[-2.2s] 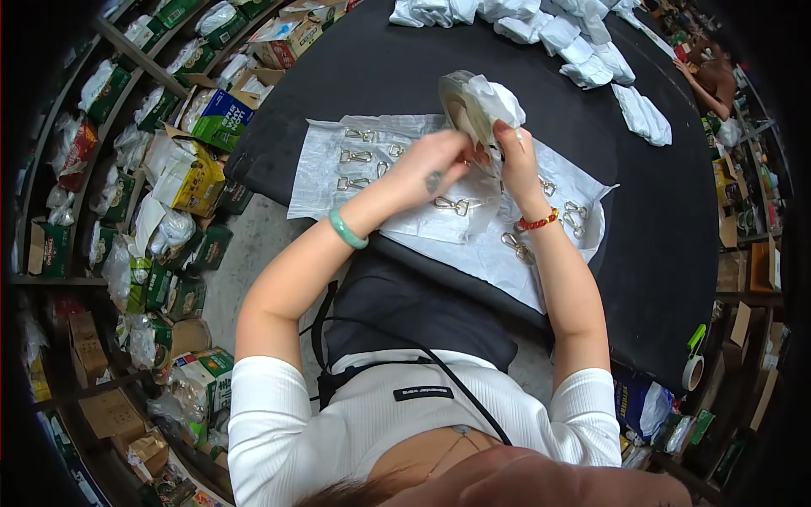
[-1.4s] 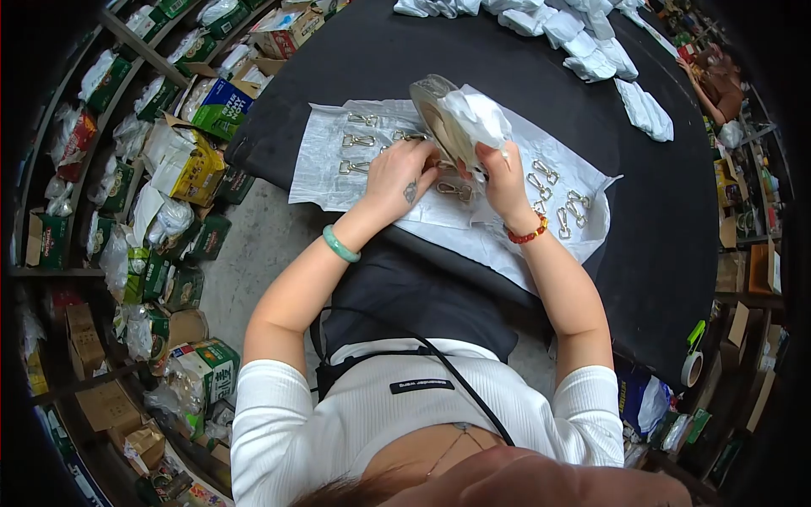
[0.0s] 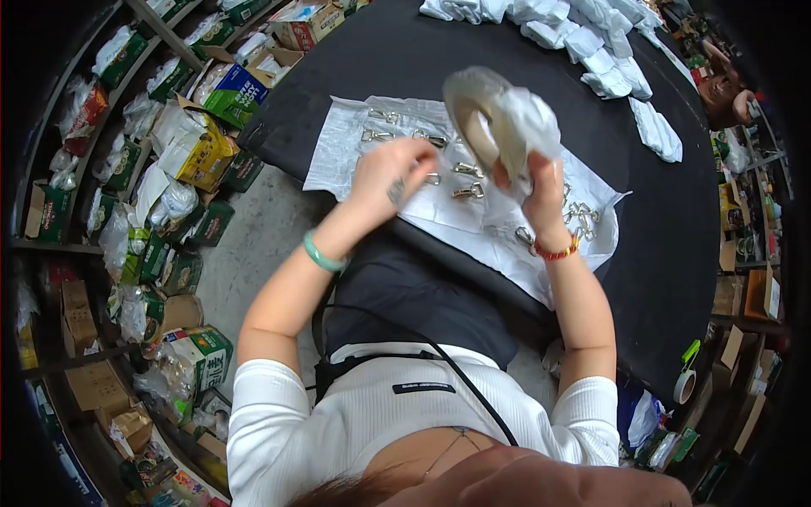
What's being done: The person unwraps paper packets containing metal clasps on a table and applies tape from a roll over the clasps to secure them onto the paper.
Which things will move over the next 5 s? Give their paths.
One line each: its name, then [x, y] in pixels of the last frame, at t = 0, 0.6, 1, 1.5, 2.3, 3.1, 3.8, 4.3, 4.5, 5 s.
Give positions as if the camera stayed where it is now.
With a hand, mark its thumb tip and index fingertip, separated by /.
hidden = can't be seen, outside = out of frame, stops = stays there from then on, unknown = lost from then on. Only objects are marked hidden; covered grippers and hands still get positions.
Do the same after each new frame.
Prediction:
tape roll with crumpled white paper: [492, 119] [485, 94] [478, 91] [435, 93] [444, 94] [447, 93] [438, 105] [435, 112] [430, 133] [422, 148]
left hand: [435, 168]/[429, 160] [435, 147]/[436, 139] [423, 140]/[415, 137] [414, 132]/[402, 131] [414, 158]/[409, 156] [415, 158]/[411, 153] [426, 175]/[425, 168] [410, 188]/[407, 183] [408, 192]/[403, 189] [408, 191]/[401, 188]
right hand: [532, 148]/[495, 133] [511, 94]/[483, 110] [511, 99]/[480, 106] [459, 99]/[438, 112] [467, 102]/[442, 109] [490, 107]/[449, 103] [460, 113]/[437, 127] [469, 132]/[444, 141] [468, 158]/[438, 147] [467, 172]/[437, 149]

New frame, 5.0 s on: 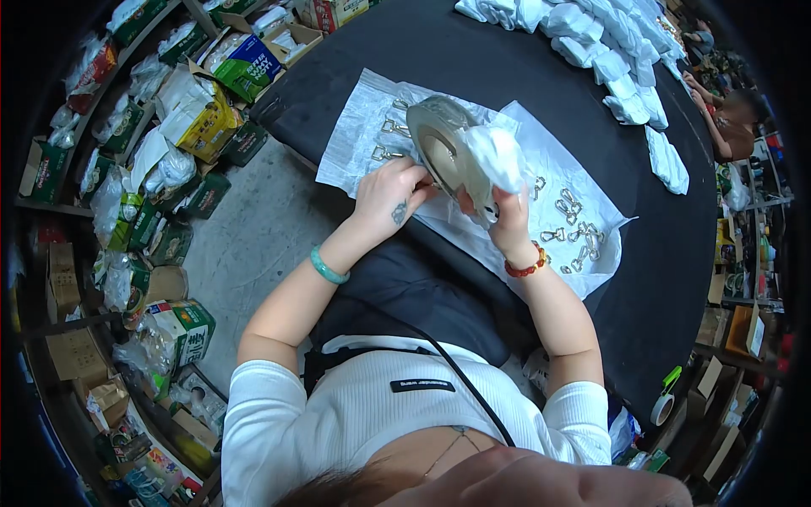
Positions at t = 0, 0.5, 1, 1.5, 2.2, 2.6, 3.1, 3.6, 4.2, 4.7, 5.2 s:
tape roll with crumpled white paper: [456, 150] [475, 93] [464, 90] [422, 66] [441, 79] [443, 85] [402, 87] [412, 86] [415, 93] [380, 119] [493, 83]
left hand: [427, 190]/[420, 185] [428, 178]/[423, 175] [394, 107]/[393, 103] [389, 111]/[389, 106] [406, 135]/[410, 129] [397, 136]/[401, 130] [384, 136]/[380, 130] [395, 163]/[397, 152] [388, 157]/[386, 152] [374, 167]/[371, 161] [381, 160]/[378, 146]
right hand: [501, 183]/[469, 152] [515, 110]/[473, 108] [486, 100]/[460, 112] [440, 69]/[416, 82] [464, 83]/[436, 102] [469, 81]/[439, 90] [426, 97]/[409, 100] [433, 91]/[411, 95] [435, 98]/[414, 93] [412, 133]/[396, 129] [499, 111]/[506, 117]

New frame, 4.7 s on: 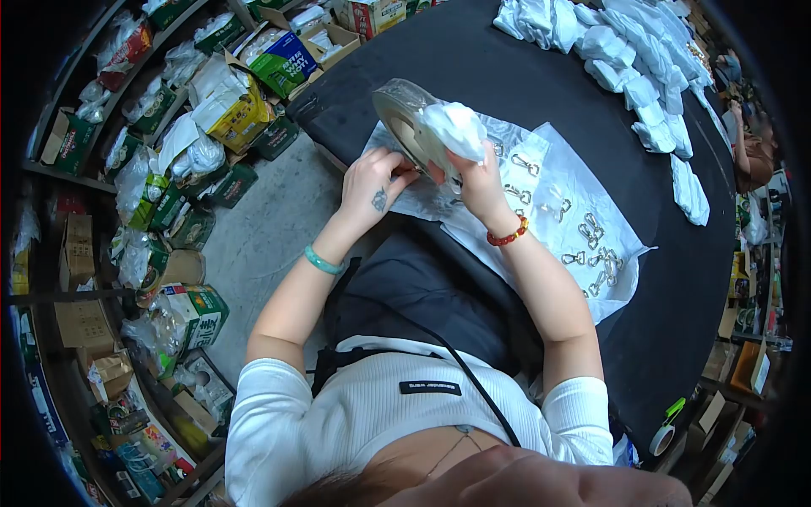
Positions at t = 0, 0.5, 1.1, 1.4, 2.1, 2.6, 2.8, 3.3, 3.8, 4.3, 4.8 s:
tape roll with crumpled white paper: [418, 129] [528, 103] [594, 142] [594, 142] [594, 142] [594, 142] [594, 142] [594, 142] [599, 140] [628, 187] [671, 251]
translucent sheet with metal clasps: [450, 184] [450, 184] [474, 168] [482, 171] [518, 178] [582, 251] [575, 247] [505, 177] [450, 105] [457, 103] [457, 103]
white wrapping paper with metal clasps: [551, 228] [551, 228] [551, 228] [551, 228] [551, 228] [551, 228] [579, 251] [506, 176] [443, 104] stops
left hand: [407, 175]/[404, 170] [415, 169]/[413, 156] [396, 153]/[381, 123] [409, 129]/[403, 100] [455, 116]/[462, 91] [543, 182]/[553, 153] [520, 163]/[535, 128] [442, 103]/[466, 65] [414, 38]/[418, 5] [599, 191]/[615, 168] [576, 222]/[592, 202]
right hand: [450, 147]/[434, 142] [532, 132]/[538, 138] [574, 177]/[580, 156] [549, 198]/[554, 173] [593, 232]/[595, 190] [626, 316]/[635, 287] [631, 315]/[641, 288] [582, 248]/[577, 221] [576, 157]/[578, 143] [613, 208]/[630, 203] [662, 161]/[661, 156]

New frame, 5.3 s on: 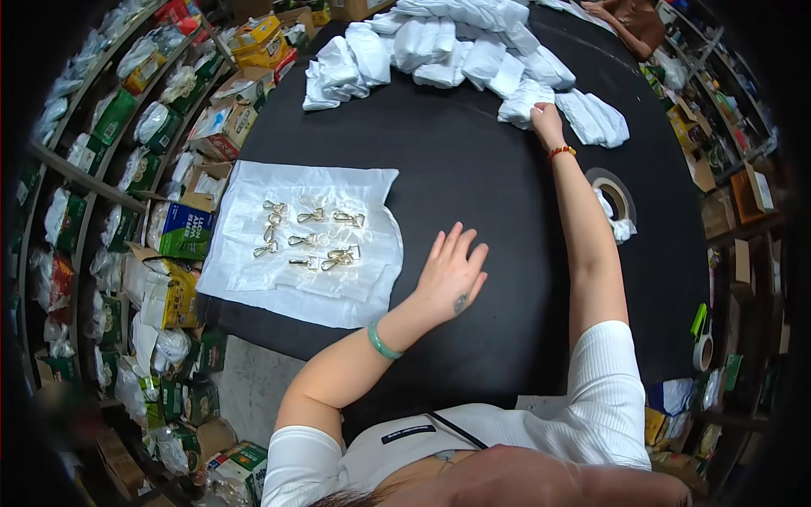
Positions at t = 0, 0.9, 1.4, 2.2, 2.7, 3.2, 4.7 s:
white paper packet of clasps: [525, 105] [499, 293] [468, 342] [458, 276] [479, 300] [430, 266] [502, 293]
left hand: [478, 275]/[482, 246] [487, 297]/[481, 270] [447, 339]/[455, 326] [447, 243]/[448, 214] [457, 255]/[468, 227] [350, 297]/[357, 260] [449, 262]/[451, 226]
right hand: [533, 110]/[535, 109] [519, 248]/[497, 257] [503, 290]/[482, 265] [491, 298]/[480, 304] [507, 257]/[504, 231] [461, 229]/[456, 211] [535, 260]/[533, 246]

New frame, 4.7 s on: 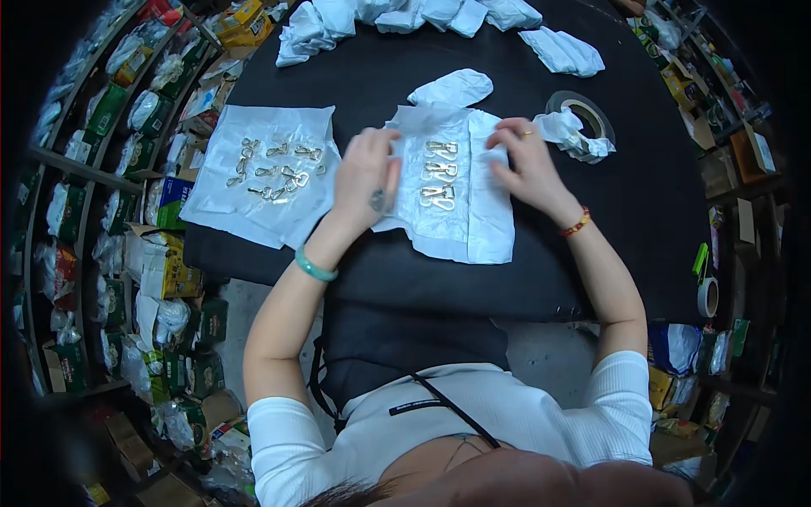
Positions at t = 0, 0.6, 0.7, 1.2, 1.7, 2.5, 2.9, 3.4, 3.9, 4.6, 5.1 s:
tape roll with crumpled white paper: [578, 124] [578, 124] [578, 124] [578, 124] [578, 124] [578, 124] [578, 124] [586, 126] [588, 102] [469, 128] [494, 130]
white paper packet of clasps: [450, 185] [473, 184] [473, 184] [485, 186] [504, 202] [485, 210] stops
translucent sheet with metal clasps: [437, 175] [463, 177] [463, 177] [469, 178] [489, 194] [495, 191] [383, 169] [318, 191] stops
left hand: [400, 168]/[399, 133] [411, 164]/[416, 133] [409, 164]/[413, 133] [407, 150]/[405, 120] [420, 158]/[408, 123] [422, 185]/[421, 143] [288, 172]/[290, 131] [288, 163]/[290, 134] [469, 177]/[469, 171] [450, 177]/[445, 172] [470, 195]/[466, 188]
right hand: [494, 164]/[490, 150] [530, 168]/[545, 168] [511, 171]/[526, 168] [567, 208]/[571, 204] [550, 223]/[550, 208] [581, 201]/[570, 166] [497, 164]/[475, 117] [551, 114]/[553, 97] [574, 121]/[588, 125] [495, 143]/[473, 146] [524, 147]/[494, 153]

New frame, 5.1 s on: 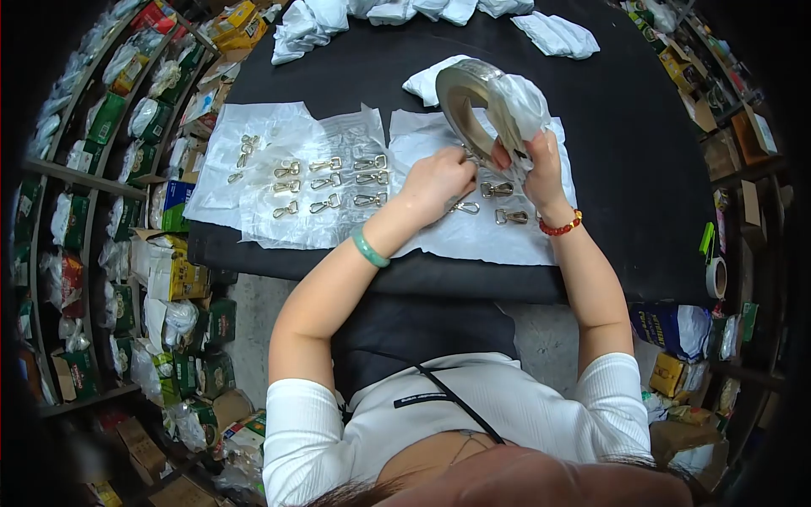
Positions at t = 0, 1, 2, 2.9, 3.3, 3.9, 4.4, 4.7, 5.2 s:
tape roll with crumpled white paper: [489, 112] [471, 127] [457, 171] [535, 109] [540, 104] [537, 105] [527, 113] stops
left hand: [468, 176]/[464, 169] [458, 200]/[454, 193] [443, 206]/[433, 201] [502, 143]/[501, 139] [489, 148]/[491, 141] [492, 150]/[485, 146] [497, 158]/[492, 152] [504, 166]/[504, 157] [492, 163]/[487, 157]
right hand: [518, 123]/[488, 131] [502, 154]/[474, 145] [488, 197]/[466, 177] [557, 106]/[532, 120] [570, 120]/[539, 132] [567, 124]/[533, 125] [551, 122]/[525, 141] [556, 120]/[527, 127] [557, 126]/[530, 138]

